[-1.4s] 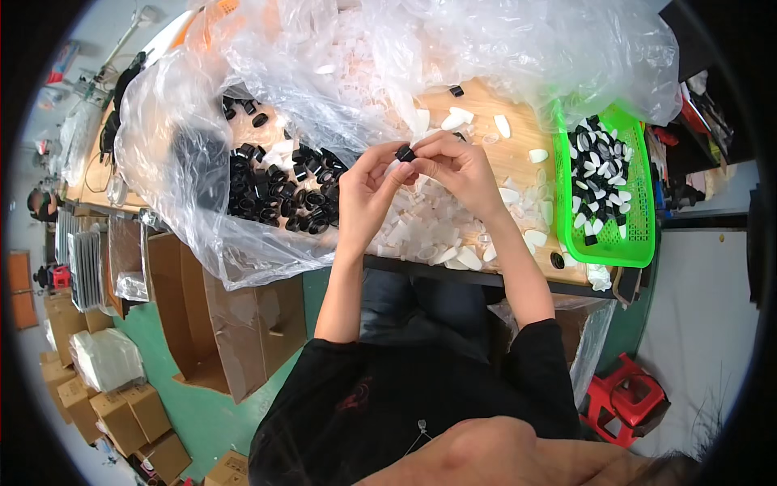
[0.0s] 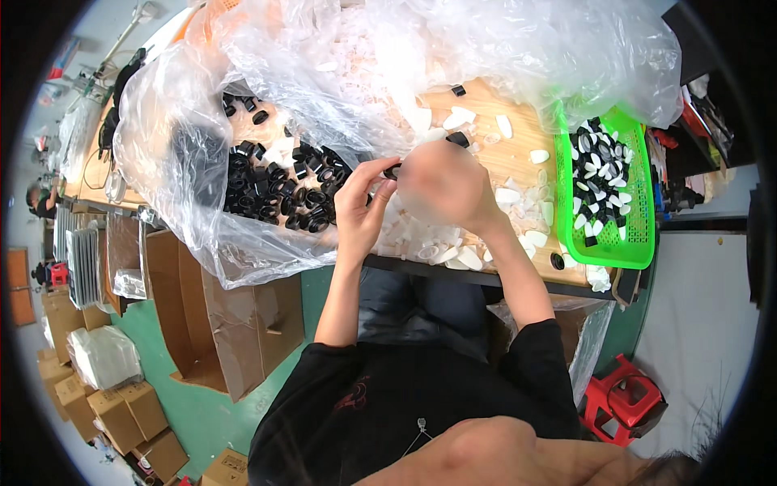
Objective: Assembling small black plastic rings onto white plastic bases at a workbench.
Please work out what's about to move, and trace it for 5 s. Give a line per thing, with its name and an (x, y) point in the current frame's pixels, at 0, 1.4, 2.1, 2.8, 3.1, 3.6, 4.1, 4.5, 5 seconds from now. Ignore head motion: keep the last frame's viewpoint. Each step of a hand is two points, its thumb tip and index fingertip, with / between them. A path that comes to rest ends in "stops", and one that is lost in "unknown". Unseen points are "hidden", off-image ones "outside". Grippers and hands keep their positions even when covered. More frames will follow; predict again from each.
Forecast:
black ring with white base: (392, 171) (376, 176) (397, 167) (605, 145) hidden hidden hidden hidden hidden
black oval plastic ring: hidden hidden hidden hidden (297, 175) (388, 172) (398, 170) (406, 165) (401, 161)
white plastic base: hidden hidden hidden (435, 167) (435, 167) (435, 167) (427, 162) (418, 156) (410, 160)
left hand: (394, 182)/(394, 160) (373, 187)/(363, 166) (390, 180)/(389, 164) (320, 174)/(319, 167) (308, 164)/(301, 159) (385, 173)/(385, 153) (390, 174)/(394, 149) (399, 174)/(398, 157) (398, 173)/(397, 152)
right hand: (411, 182)/(414, 173) (418, 186)/(412, 183) (404, 174)/(401, 165) (591, 126)/(596, 120) (512, 127)/(512, 122) (491, 143)/(495, 142) (434, 164)/(435, 154) (421, 163)/(435, 156) (410, 172)/(422, 162)

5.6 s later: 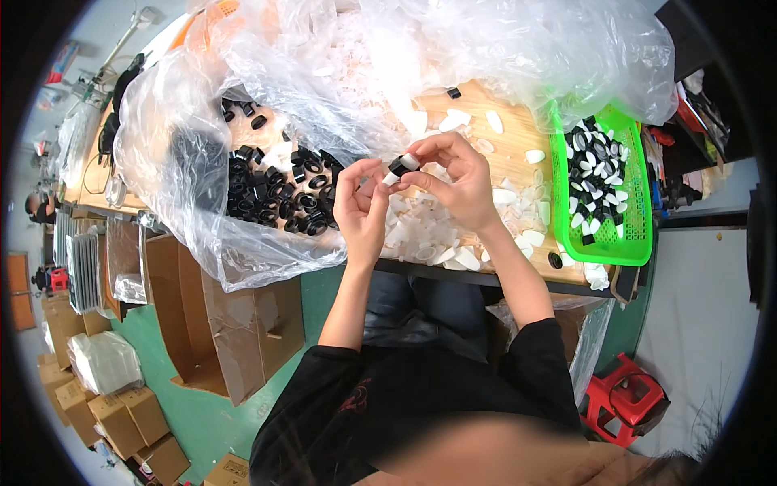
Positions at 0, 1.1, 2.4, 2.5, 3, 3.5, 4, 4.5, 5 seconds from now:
black oval plastic ring: (399, 168) (398, 173) (383, 158) (388, 163) (395, 167) (395, 166) (389, 165) (398, 163) (400, 164)
white plastic base: (398, 171) (390, 179) (383, 159) (387, 164) (396, 167) (396, 168) (390, 166) (398, 165) (400, 167)
left hand: (385, 181)/(375, 159) (385, 183)/(382, 183) (385, 169)/(374, 147) (391, 173)/(381, 152) (397, 178)/(388, 157) (395, 175)/(391, 157) (391, 175)/(386, 156) (397, 176)/(391, 154) (399, 174)/(397, 154)
right hand: (408, 179)/(419, 155) (406, 186)/(407, 171) (419, 165)/(425, 165) (418, 167)/(425, 165) (416, 167)/(415, 162) (413, 169)/(410, 166) (435, 157)/(431, 149) (424, 159)/(421, 154) (407, 171)/(402, 151)

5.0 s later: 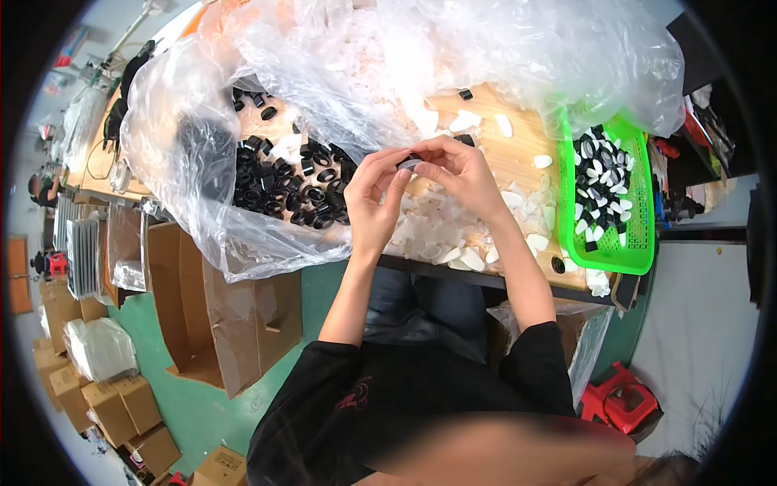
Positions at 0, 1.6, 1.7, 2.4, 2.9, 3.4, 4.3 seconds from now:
black oval plastic ring: hidden (353, 159) (359, 162) (401, 162) (400, 156) (404, 158) (417, 153)
white plastic base: (470, 117) (465, 117) (464, 118) (415, 160) (409, 154) (412, 159) (406, 165)
left hand: (408, 172)/(407, 152) (353, 166)/(346, 157) (362, 167)/(352, 156) (403, 176)/(400, 149) (397, 168)/(395, 145) (397, 168)/(390, 151) (383, 167)/(388, 166)
right hand: (417, 169)/(412, 150) (469, 122)/(472, 117) (467, 123)/(469, 117) (424, 167)/(434, 163) (411, 176)/(422, 158) (415, 171)/(423, 155) (425, 164)/(420, 155)

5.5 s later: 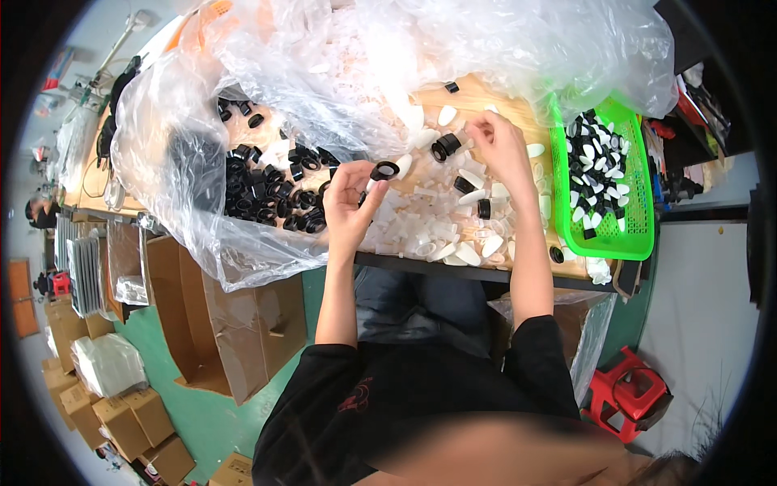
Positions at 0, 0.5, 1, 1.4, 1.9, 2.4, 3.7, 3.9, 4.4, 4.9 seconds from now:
black oval plastic ring: (385, 170) (396, 169) (396, 167) (376, 166) (365, 167) (369, 182) (433, 240) (426, 240) hidden hidden
white plastic base: (385, 171) (396, 169) (385, 168) (376, 167) (365, 167) (369, 183) hidden hidden hidden hidden
left hand: (381, 183)/(374, 163) (395, 179)/(390, 157) (403, 176)/(397, 153) (382, 176)/(368, 158) (371, 178)/(361, 159) (373, 194)/(365, 175) (426, 246)/(431, 232) (422, 240)/(420, 224) (301, 197)/(305, 181) (375, 207)/(370, 182)
right hand: (465, 129)/(465, 127) (445, 150)/(449, 142) (415, 175)/(412, 169) (461, 121)/(456, 121) (423, 172)/(406, 163) (519, 183)/(523, 162) (435, 245)/(435, 231) (432, 238)/(433, 230) (557, 192)/(564, 177) (453, 118)/(441, 109)

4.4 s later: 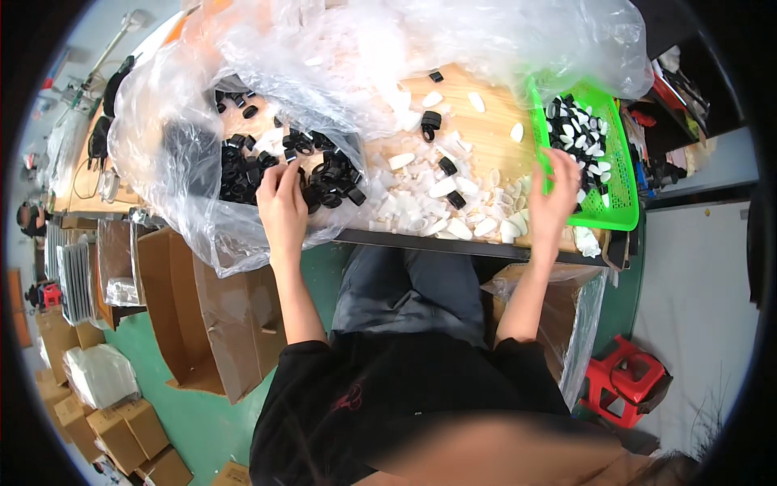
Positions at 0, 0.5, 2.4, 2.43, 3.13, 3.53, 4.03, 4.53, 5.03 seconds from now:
black oval plastic ring: hidden (369, 183) (408, 185) (407, 186) (411, 187) (423, 184) (417, 188) (385, 197) (394, 205)
white plastic base: (432, 100) (429, 104) (402, 185) (401, 186) (399, 195) (405, 191) (400, 198) (384, 199) (393, 206)
left hand: (296, 181)/(299, 165) (368, 183)/(362, 160) (388, 187)/(385, 167) (386, 187)/(382, 166) (389, 197)/(385, 201) (389, 191)/(396, 198) (400, 197)/(400, 203) (386, 196)/(389, 178) (404, 221)/(395, 191)
right hand: (539, 165)/(545, 151) (438, 106)/(426, 99) (401, 203)/(422, 175) (402, 203)/(423, 177) (415, 203)/(418, 190) (425, 195)/(424, 185) (420, 201)/(421, 192) (436, 154)/(430, 144) (462, 121)/(459, 112)

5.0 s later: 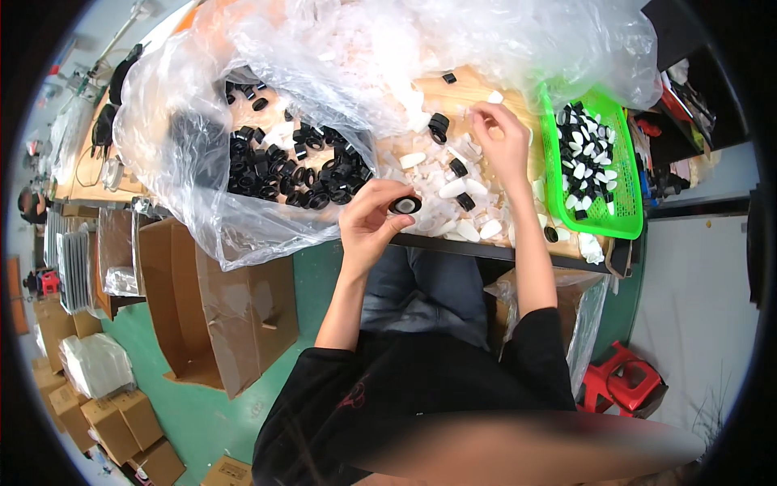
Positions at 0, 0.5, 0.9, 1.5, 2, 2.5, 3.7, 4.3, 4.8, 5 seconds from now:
black oval plastic ring: (406, 204) (415, 212) (415, 217) (393, 206) (390, 204) (421, 202) hidden hidden hidden hidden
white plastic base: (406, 205) (401, 206) (398, 206) (393, 207) (390, 205) (421, 202) hidden hidden hidden hidden
white plastic base: (412, 159) (412, 159) (412, 159) (412, 159) (412, 159) (412, 159) (412, 159) (412, 159) (411, 145) (424, 133)
left hand: (415, 221)/(407, 191) (425, 227)/(416, 196) (423, 230)/(415, 204) (397, 217)/(389, 195) (392, 216)/(388, 197) (420, 211)/(421, 191) (343, 172)/(336, 155) (337, 168)/(338, 157) (305, 147)/(298, 139) (310, 136)/(306, 128)
right hand: (474, 124)/(472, 114) (432, 218)/(436, 212) (436, 222)/(428, 215) (475, 156)/(471, 151) (520, 177)/(517, 174) (441, 210)/(438, 204) (572, 174)/(580, 163) (442, 139)/(441, 131) (416, 156)/(406, 141) (424, 141)/(429, 120)

